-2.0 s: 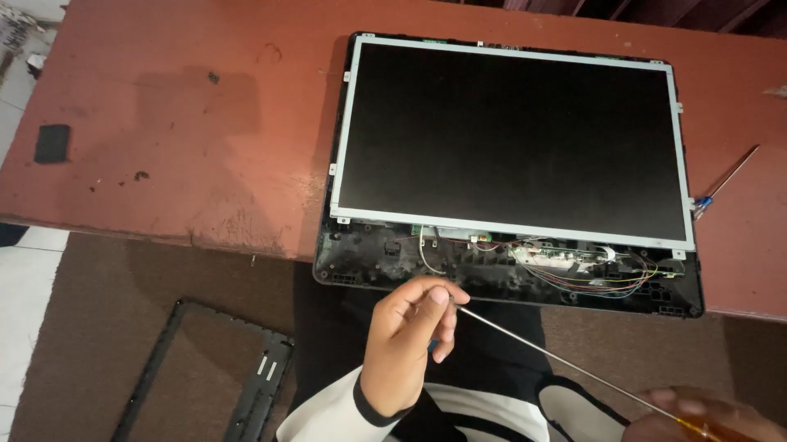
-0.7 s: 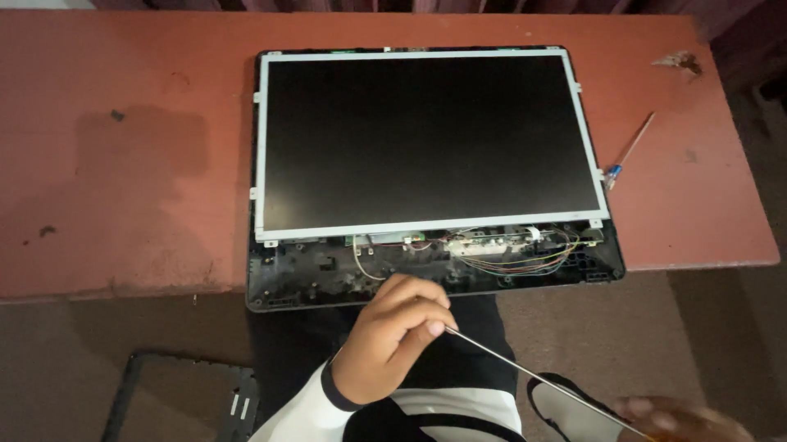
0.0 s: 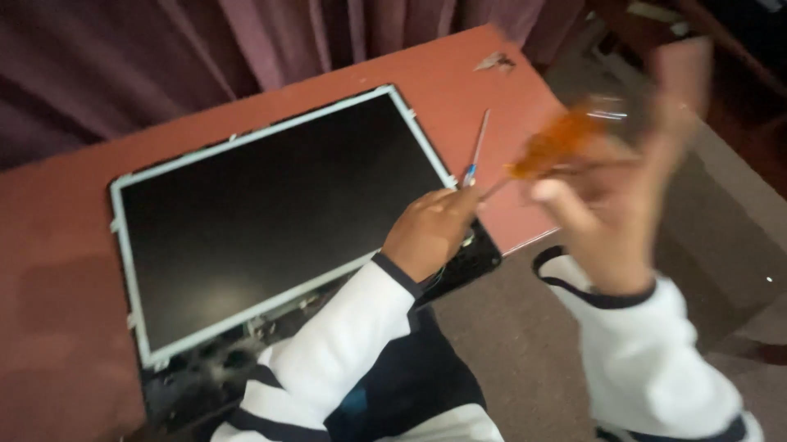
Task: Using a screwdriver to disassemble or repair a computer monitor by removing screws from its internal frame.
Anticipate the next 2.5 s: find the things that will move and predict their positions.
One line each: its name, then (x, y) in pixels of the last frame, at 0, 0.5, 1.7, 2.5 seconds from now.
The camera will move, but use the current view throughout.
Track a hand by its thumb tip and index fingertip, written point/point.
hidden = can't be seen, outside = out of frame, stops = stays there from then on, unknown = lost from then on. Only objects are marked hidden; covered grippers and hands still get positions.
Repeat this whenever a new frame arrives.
long screwdriver with orange handle: (531, 162) (499, 138) (511, 141) (527, 156)
right hand: (525, 177)/(620, 116) (470, 177)/(463, 172) (479, 177)/(472, 178) (475, 180)/(486, 171)

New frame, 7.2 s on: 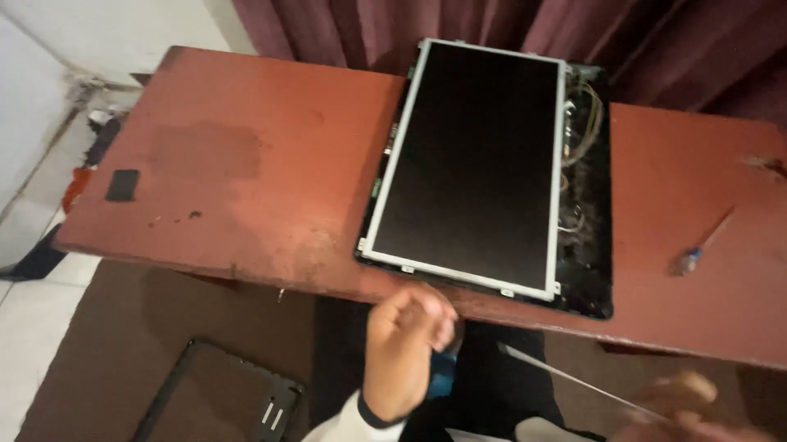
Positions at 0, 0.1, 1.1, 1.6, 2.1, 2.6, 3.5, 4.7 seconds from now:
long screwdriver with orange handle: (615, 399) (601, 405) (585, 434) (560, 404) (690, 382) (583, 223) (584, 235) (589, 234)
left hand: (436, 302)/(437, 319) (454, 320)/(454, 338) (484, 343)/(495, 361) (490, 301)/(510, 320) (530, 305)/(531, 278) (530, 279)/(531, 281) (518, 278)/(525, 281) (525, 282)/(528, 284)
right hand: (683, 419)/(635, 399) (687, 432)/(625, 408) outside/(604, 441) (584, 428)/(573, 404) (636, 362)/(611, 334) (549, 256)/(569, 264) (545, 261)/(549, 256) (551, 260)/(555, 260)

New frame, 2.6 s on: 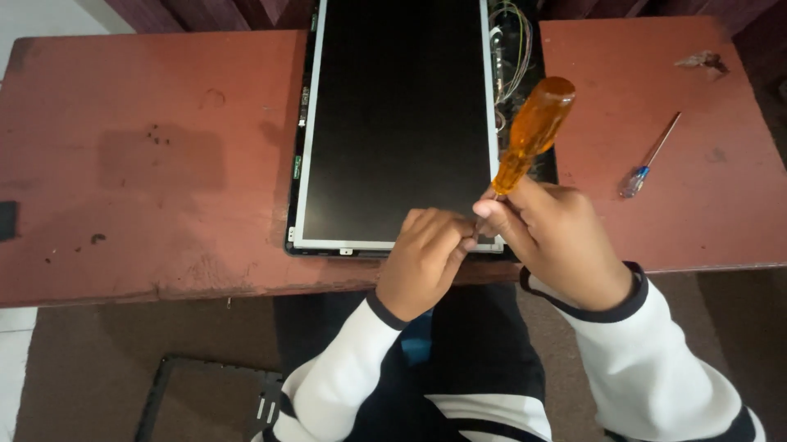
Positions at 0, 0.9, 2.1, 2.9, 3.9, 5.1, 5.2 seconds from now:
long screwdriver with orange handle: (514, 166) (520, 179) (524, 176) (523, 177) (519, 178) (322, 149) (327, 143)
left hand: (469, 238)/(471, 240) (461, 237)/(468, 239) (468, 240)/(471, 242) (465, 239)/(468, 243) (458, 239)/(460, 252) (411, 193)/(420, 199) (409, 193)/(420, 200)
right hand: (482, 211)/(505, 214) (480, 216)/(486, 209) (486, 214)/(493, 212) (485, 214)/(490, 209) (480, 215)/(466, 200) (444, 236)/(452, 218) (445, 230)/(451, 219)

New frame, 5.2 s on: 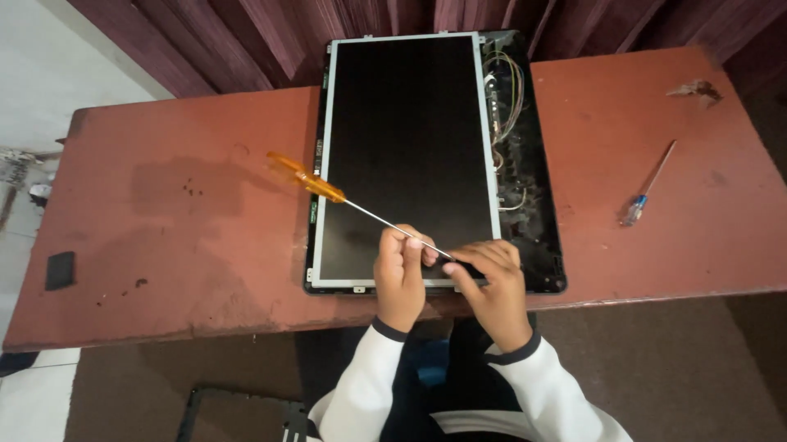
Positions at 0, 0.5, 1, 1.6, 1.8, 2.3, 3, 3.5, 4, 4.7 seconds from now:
long screwdriver with orange handle: (334, 194) (339, 198) (341, 202) (371, 210) (361, 222) (395, 218) (459, 198) (470, 204) (491, 217) (510, 242)
left hand: (410, 234)/(420, 240) (412, 238)/(423, 243) (411, 241)/(424, 246) (427, 249)/(437, 257) (423, 254)/(433, 262) (439, 267)/(444, 280) (464, 267)/(463, 270) (463, 270)/(461, 273) (466, 275)/(464, 277) (472, 281)/(469, 276)
right hand: (445, 266)/(451, 255) (448, 263)/(451, 258) (443, 263)/(449, 261) (442, 265)/(449, 263) (437, 273)/(447, 261) (482, 281)/(485, 259) (483, 288)/(484, 258) (491, 280)/(489, 259) (458, 257)/(464, 257) (455, 263)/(462, 252)

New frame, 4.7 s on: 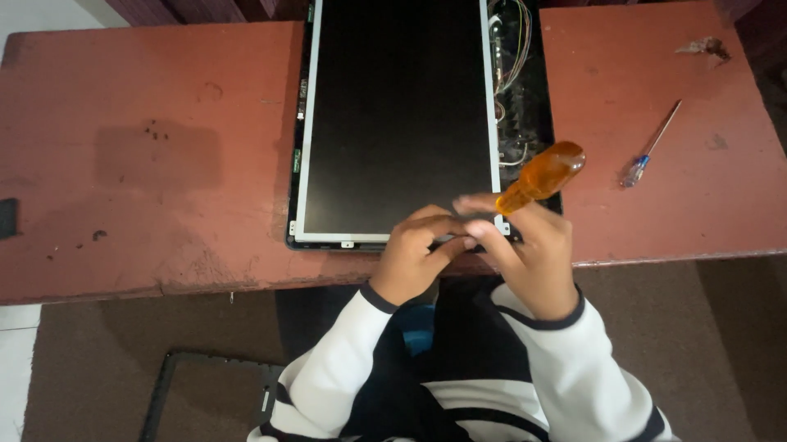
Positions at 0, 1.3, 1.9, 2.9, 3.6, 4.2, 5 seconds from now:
long screwdriver with orange handle: (519, 194) (511, 216) (552, 235) (533, 200) (541, 185) (550, 198) (531, 199)
left hand: (473, 238)/(470, 233) (460, 243)/(466, 207) (555, 237)/(604, 214) (354, 196)/(412, 132) (174, 145)/(162, 137) (167, 140)/(169, 142) (161, 145)/(162, 134)
right hand: (459, 215)/(467, 202) (468, 229)/(488, 227) (491, 245)/(487, 232) (471, 230)/(482, 225) (572, 179)/(533, 183) (517, 158)/(509, 158) (491, 164)/(499, 156)

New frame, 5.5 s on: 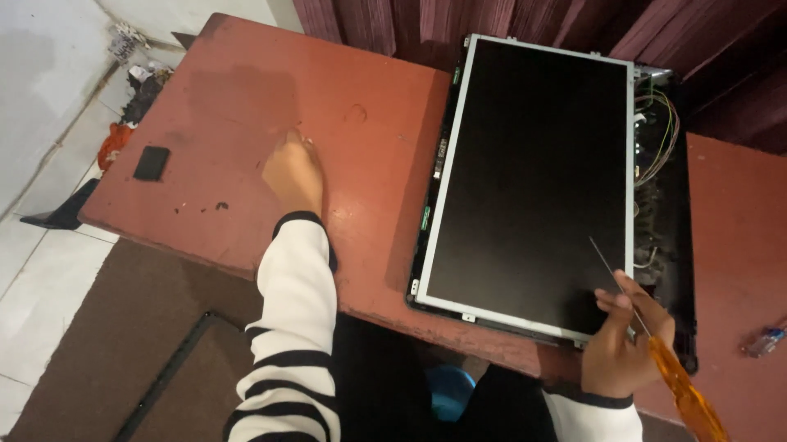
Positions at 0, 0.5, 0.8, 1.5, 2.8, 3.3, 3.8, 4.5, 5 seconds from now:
long screwdriver with orange handle: (658, 350) (679, 441) outside outside outside (662, 380) (539, 277) (524, 270) (523, 275)
left hand: (305, 144)/(299, 140) (378, 297)/(384, 329) (450, 372)/(464, 381) (478, 393)/(498, 418) (459, 378)/(499, 381) (501, 333)/(501, 321) (502, 334)/(490, 329) (498, 325)/(486, 321) (496, 324)/(487, 323)
right hand: (625, 293)/(634, 292) (633, 372)/(625, 359) outside outside outside (550, 350)/(551, 315) (500, 321)/(501, 310) (492, 308)/(495, 308) (486, 311)/(495, 314)

